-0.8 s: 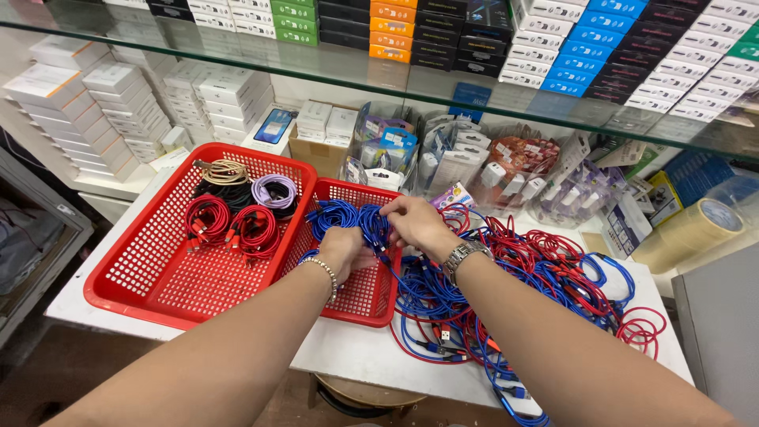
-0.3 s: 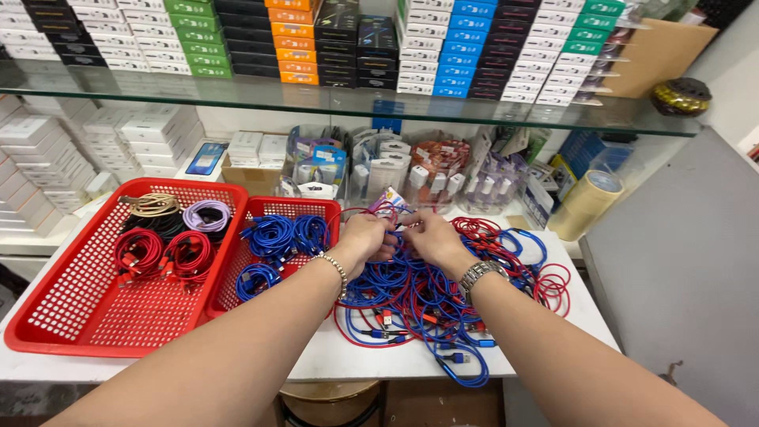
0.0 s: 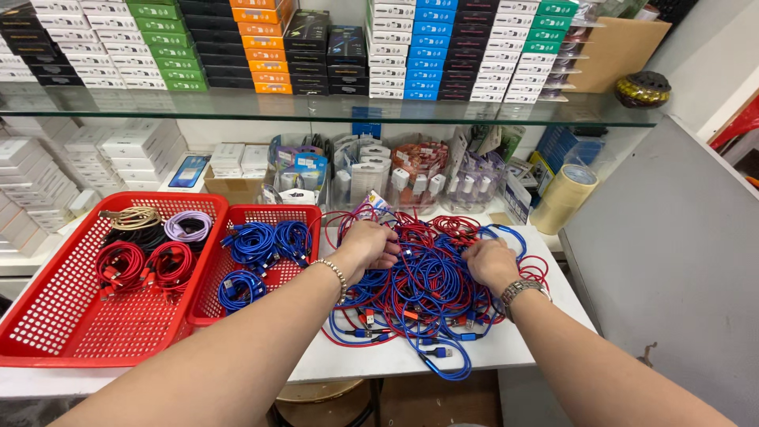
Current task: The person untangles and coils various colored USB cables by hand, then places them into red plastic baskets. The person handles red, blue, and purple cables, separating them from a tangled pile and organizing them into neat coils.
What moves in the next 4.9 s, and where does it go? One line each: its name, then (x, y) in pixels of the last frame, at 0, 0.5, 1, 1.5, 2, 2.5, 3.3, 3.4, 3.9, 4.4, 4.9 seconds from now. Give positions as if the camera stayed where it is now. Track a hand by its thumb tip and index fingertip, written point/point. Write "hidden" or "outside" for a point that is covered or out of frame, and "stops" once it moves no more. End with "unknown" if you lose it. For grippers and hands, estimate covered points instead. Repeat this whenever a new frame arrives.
red braided USB cable: hidden hidden (403, 231) (372, 224) (371, 217) (363, 221) (361, 224) (356, 222) (377, 238) (402, 260) (377, 237)
left hand: (389, 232)/(396, 237) (405, 204)/(418, 217) (396, 230)/(396, 252) (350, 209)/(365, 223) (339, 207)/(354, 212) (373, 216)/(378, 234) (356, 209)/(360, 206) (334, 193)/(339, 190) (354, 204)/(357, 202) (336, 183)/(346, 200) (381, 212)/(365, 254)
right hand: (474, 255)/(469, 257) (410, 238)/(401, 223) (413, 242)/(413, 229) (406, 216)/(400, 223) (415, 216)/(416, 232) (387, 239)/(380, 247) (380, 246)/(376, 247) (401, 235)/(400, 241) (426, 268)/(419, 257) (470, 317)/(481, 339) (381, 241)/(369, 232)

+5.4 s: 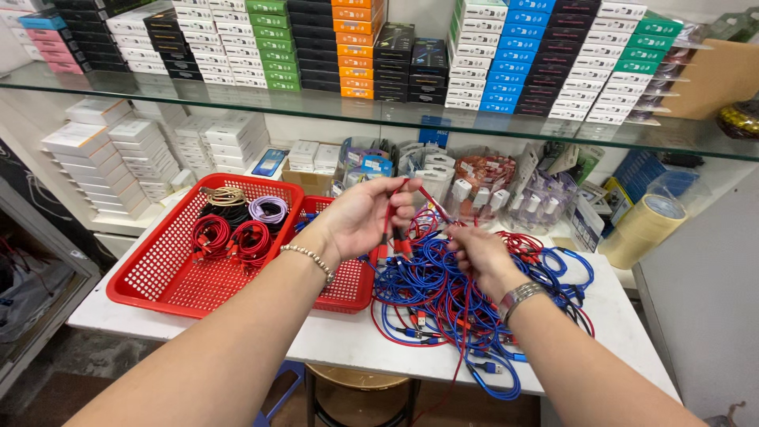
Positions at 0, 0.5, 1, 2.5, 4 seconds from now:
red braided USB cable: (417, 208) (407, 226) (420, 205) (419, 215) (438, 225)
left hand: (402, 176)/(417, 186) (396, 217)/(393, 235) (416, 156)/(436, 158) (418, 177)/(436, 184) (452, 185)/(456, 204)
right hand: (451, 228)/(447, 234) (424, 224)/(419, 241) (404, 248)/(392, 263) (421, 247)/(404, 255) (464, 223)/(461, 234)

